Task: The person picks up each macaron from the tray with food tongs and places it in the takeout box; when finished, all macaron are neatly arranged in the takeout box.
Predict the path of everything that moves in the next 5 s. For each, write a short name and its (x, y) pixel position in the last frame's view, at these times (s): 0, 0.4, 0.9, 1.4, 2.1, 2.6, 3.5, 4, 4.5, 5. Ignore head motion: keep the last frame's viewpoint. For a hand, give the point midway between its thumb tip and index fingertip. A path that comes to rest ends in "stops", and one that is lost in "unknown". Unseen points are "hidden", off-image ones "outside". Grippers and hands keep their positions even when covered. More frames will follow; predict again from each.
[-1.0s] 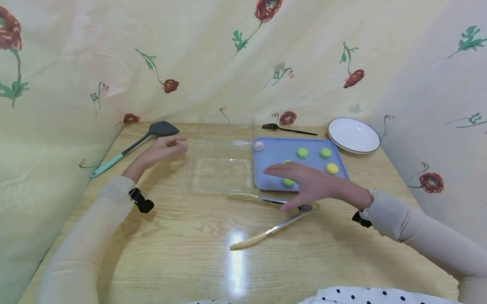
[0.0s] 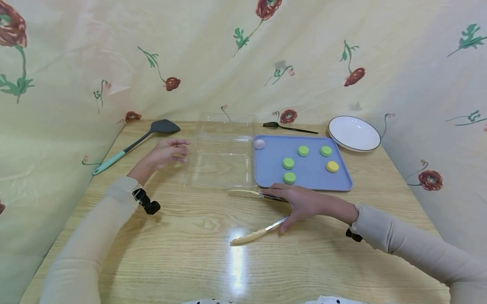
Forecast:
metal food tongs with cream tips: (274, 210) (274, 210) (278, 210) (282, 203) (287, 166) (301, 143) (316, 140) (321, 145) (322, 149) (321, 152)
right hand: (278, 212) (277, 211) (282, 209) (288, 202) (295, 167) (311, 145) (324, 141) (330, 145) (330, 150) (329, 152)

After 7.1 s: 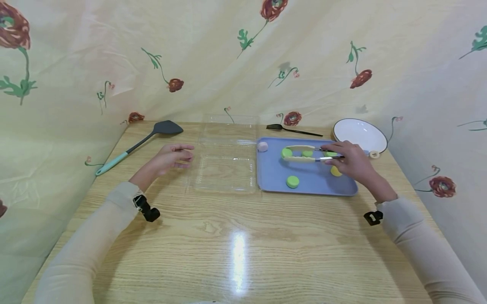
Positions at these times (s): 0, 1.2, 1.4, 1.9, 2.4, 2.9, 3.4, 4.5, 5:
metal food tongs with cream tips: (321, 155) (294, 147) (284, 146) (259, 149) (248, 150) (239, 153) (236, 154) (241, 153) (259, 147)
green macaron: (287, 153) (258, 144) (248, 145) (226, 149) (215, 151) (212, 158) (209, 160) stops
right hand: (331, 155) (303, 148) (294, 147) (269, 149) (258, 150) (249, 154) (245, 155) (251, 154) (268, 149)

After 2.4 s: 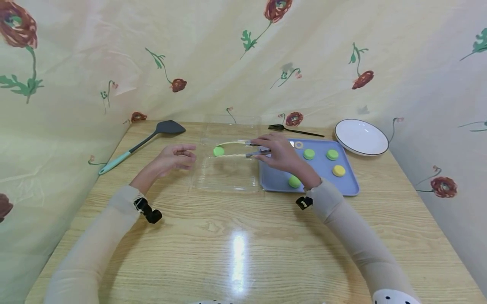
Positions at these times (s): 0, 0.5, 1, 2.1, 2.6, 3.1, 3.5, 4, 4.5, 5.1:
metal food tongs with cream tips: (251, 149) (242, 153) (239, 154) (244, 153) (262, 147) (290, 142) (309, 144) (322, 146) (329, 155) (331, 164)
green macaron: (218, 151) (215, 157) (212, 160) stops
right hand: (261, 150) (251, 154) (247, 155) (254, 154) (271, 149) (298, 145) (321, 146) (332, 150) (338, 158) (340, 167)

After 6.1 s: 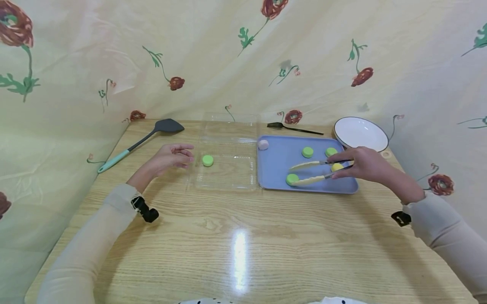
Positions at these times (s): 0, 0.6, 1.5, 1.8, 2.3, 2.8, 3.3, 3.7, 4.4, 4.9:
metal food tongs with cream tips: (330, 169) (331, 172) (329, 171) (328, 170) (325, 163) (320, 159) (312, 154) (302, 152) (277, 151) (263, 153)
green macaron: (292, 179) (292, 179) (291, 178) (291, 175) (288, 165) (283, 159) (275, 156) (266, 152) (242, 153) (230, 156)
right hand: (339, 171) (339, 174) (336, 172) (336, 171) (333, 164) (329, 160) (321, 155) (312, 152) (286, 152) (272, 153)

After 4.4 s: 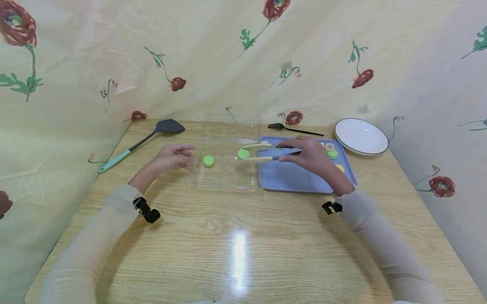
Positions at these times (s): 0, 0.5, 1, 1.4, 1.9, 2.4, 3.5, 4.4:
metal food tongs with cream tips: (278, 152) (264, 154) (257, 152) (253, 152) (250, 153) (249, 155) (250, 154) (266, 150)
green macaron: (243, 154) (231, 156) (224, 155) (221, 156) (220, 158) stops
right hand: (287, 153) (273, 154) (265, 153) (261, 153) (259, 155) (258, 156) (258, 156) (275, 152)

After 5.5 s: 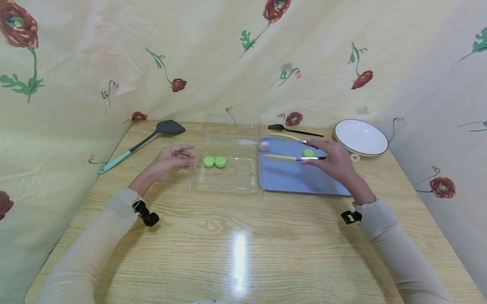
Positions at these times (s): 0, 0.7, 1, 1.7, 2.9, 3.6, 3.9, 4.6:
right hand: (313, 152) (312, 152) (308, 151) stops

